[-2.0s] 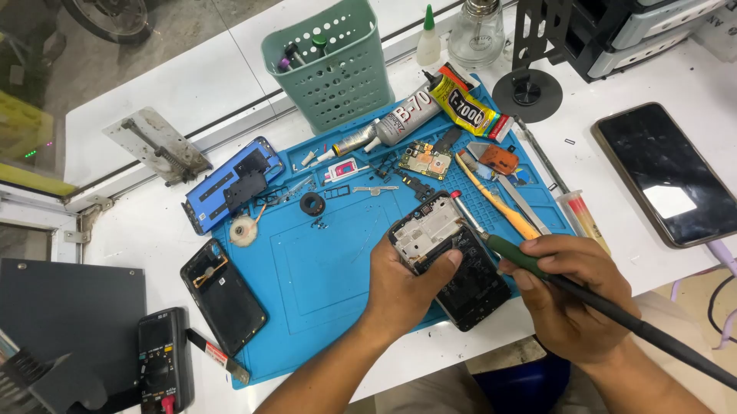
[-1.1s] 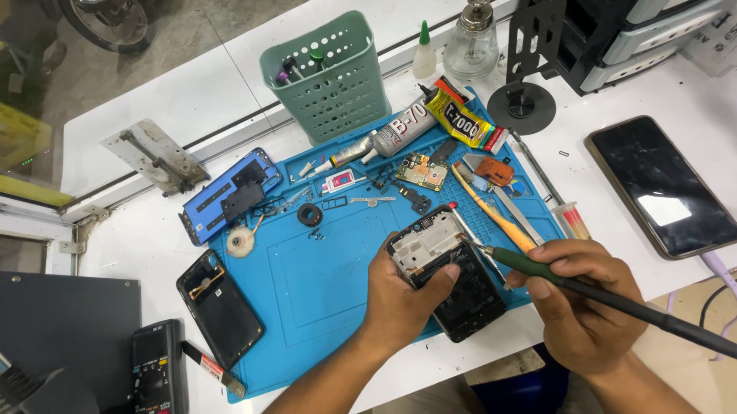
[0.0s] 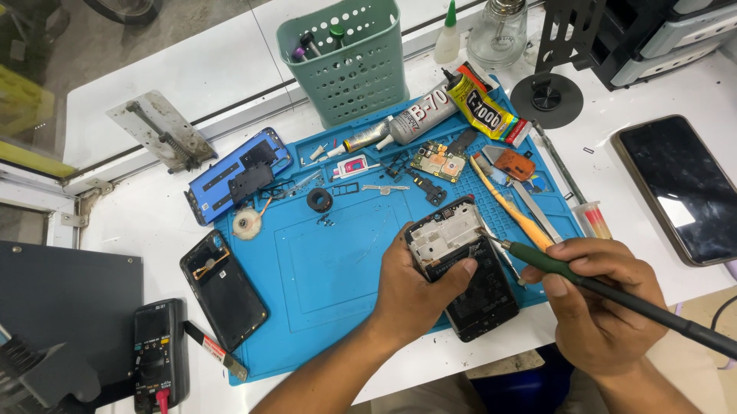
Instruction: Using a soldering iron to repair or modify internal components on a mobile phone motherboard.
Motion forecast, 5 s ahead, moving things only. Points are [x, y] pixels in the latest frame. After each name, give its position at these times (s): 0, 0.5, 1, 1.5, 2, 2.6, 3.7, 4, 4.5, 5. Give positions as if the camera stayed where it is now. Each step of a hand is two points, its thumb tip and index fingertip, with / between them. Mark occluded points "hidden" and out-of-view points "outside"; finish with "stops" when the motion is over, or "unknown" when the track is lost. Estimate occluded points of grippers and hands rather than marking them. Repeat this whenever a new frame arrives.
green and black soldering iron: [606, 291] [608, 293] [608, 294] [609, 296] [607, 299] [588, 313] [575, 324] [577, 321] [583, 320] [585, 318]
right hand: [556, 278]/[580, 266] [555, 277]/[577, 266] [557, 276]/[580, 268] [556, 277]/[577, 267] [553, 278]/[576, 271] [534, 286]/[558, 281] [523, 292]/[545, 290] [530, 288]/[545, 292] [528, 288]/[550, 288] [528, 286]/[552, 288]

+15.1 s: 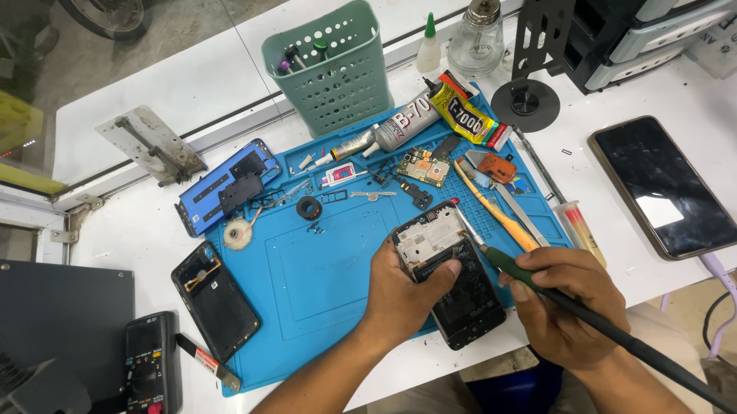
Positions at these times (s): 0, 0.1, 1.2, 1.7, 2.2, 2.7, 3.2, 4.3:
green and black soldering iron: [575, 307] [574, 307] [575, 312] [571, 317] [562, 323] [558, 324] [554, 324] [564, 320]
right hand: [521, 285]/[540, 279] [521, 285]/[542, 277] [520, 284]/[540, 280] [515, 286]/[537, 284] [507, 289]/[528, 288] [502, 290]/[521, 290] [502, 292]/[519, 291] [509, 287]/[529, 285]

